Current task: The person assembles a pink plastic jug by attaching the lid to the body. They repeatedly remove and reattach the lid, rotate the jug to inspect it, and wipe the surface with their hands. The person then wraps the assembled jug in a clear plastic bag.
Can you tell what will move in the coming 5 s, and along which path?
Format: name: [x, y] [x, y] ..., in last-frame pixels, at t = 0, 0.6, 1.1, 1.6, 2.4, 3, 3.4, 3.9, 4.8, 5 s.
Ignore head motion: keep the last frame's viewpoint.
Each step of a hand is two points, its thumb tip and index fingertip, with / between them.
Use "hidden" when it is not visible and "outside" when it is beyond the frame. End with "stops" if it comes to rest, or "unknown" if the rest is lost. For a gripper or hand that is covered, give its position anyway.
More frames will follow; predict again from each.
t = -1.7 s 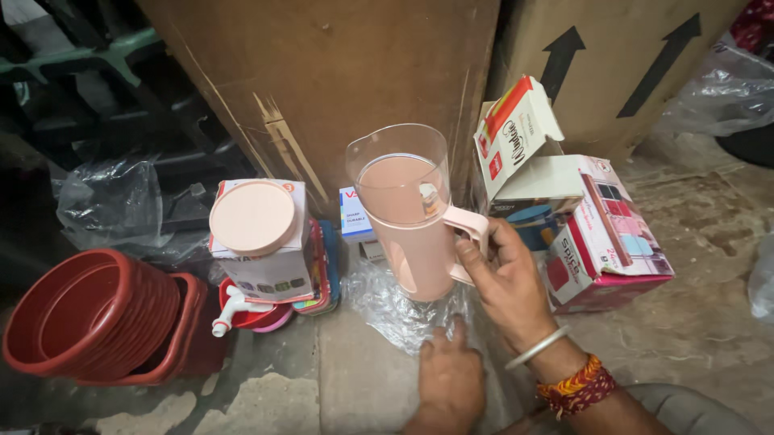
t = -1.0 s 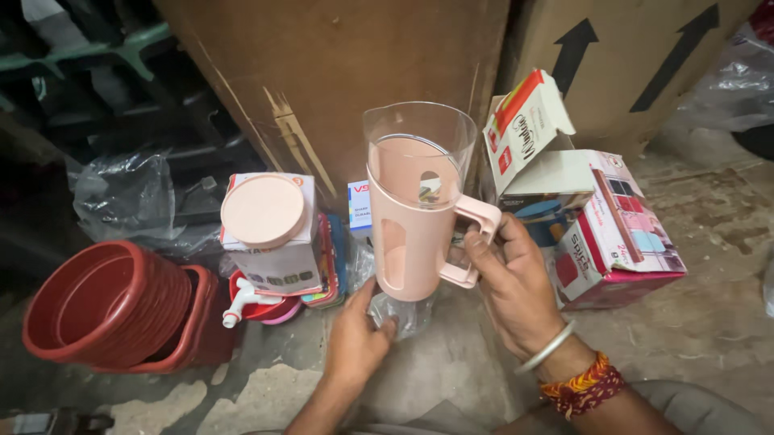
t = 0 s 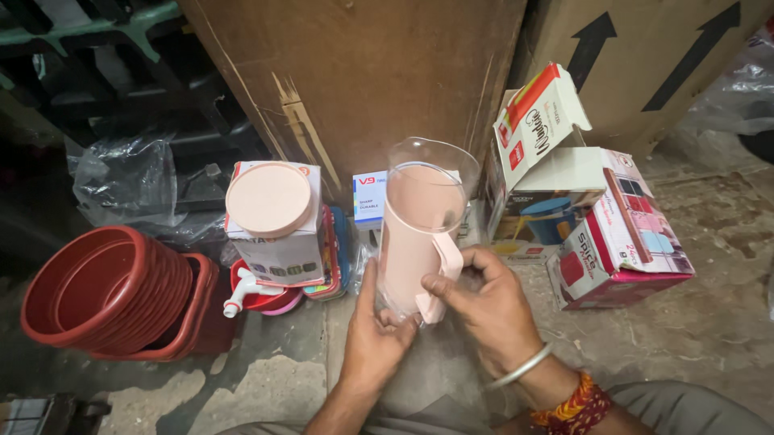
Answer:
pink and clear plastic jug: [422, 230] [433, 235] [410, 226] [404, 229] [433, 240] [434, 250] [431, 262] [437, 277] stops
clear plastic bag: [393, 312] [389, 305] [406, 300] [428, 302] [433, 302] [428, 291] [427, 265] [424, 259] [436, 267] [437, 272]
left hand: [414, 320]/[372, 263] [432, 321]/[388, 259] [395, 303]/[397, 293] [385, 299]/[389, 284] [392, 307]/[398, 288] [379, 302]/[383, 262] [378, 299]/[381, 256] [369, 287]/[368, 242] [405, 268]/[409, 253] [412, 267]/[417, 252]
right hand: [431, 281]/[437, 266] [426, 285]/[428, 278] [399, 321]/[391, 277] [462, 246]/[465, 225] [481, 248]/[470, 248] [490, 234]/[482, 231] [490, 231]/[485, 230] [497, 222]/[488, 218] [467, 251]/[463, 242] [458, 265]/[452, 251]

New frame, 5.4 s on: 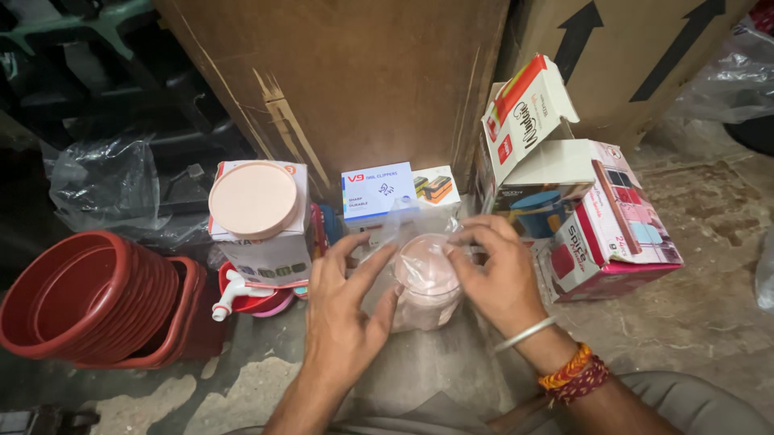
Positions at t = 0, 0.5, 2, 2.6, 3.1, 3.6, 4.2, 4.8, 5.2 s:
pink and clear plastic jug: [426, 275] [426, 275] [420, 279] [418, 275] [406, 246] stops
clear plastic bag: [423, 266] [425, 258] [421, 282] [419, 283] [407, 255] stops
round pink jug lid: [253, 199] [253, 199] [253, 199] [253, 199] [253, 199] [253, 199] [276, 191] [286, 198] [347, 237]
left hand: [391, 294]/[388, 248] [406, 335]/[407, 314] [425, 301]/[372, 255] [399, 322]/[393, 296] [380, 292]/[385, 269] [317, 235]/[271, 202] [286, 238]/[270, 219] [327, 226]/[266, 191] [308, 238]/[359, 211]
right hand: [451, 252]/[460, 239] [428, 273]/[429, 259] [460, 272]/[442, 244] [458, 280]/[450, 238] [441, 279]/[439, 224] [458, 261]/[453, 229] [469, 242]/[468, 216] [464, 241]/[461, 215] [404, 315]/[397, 271]

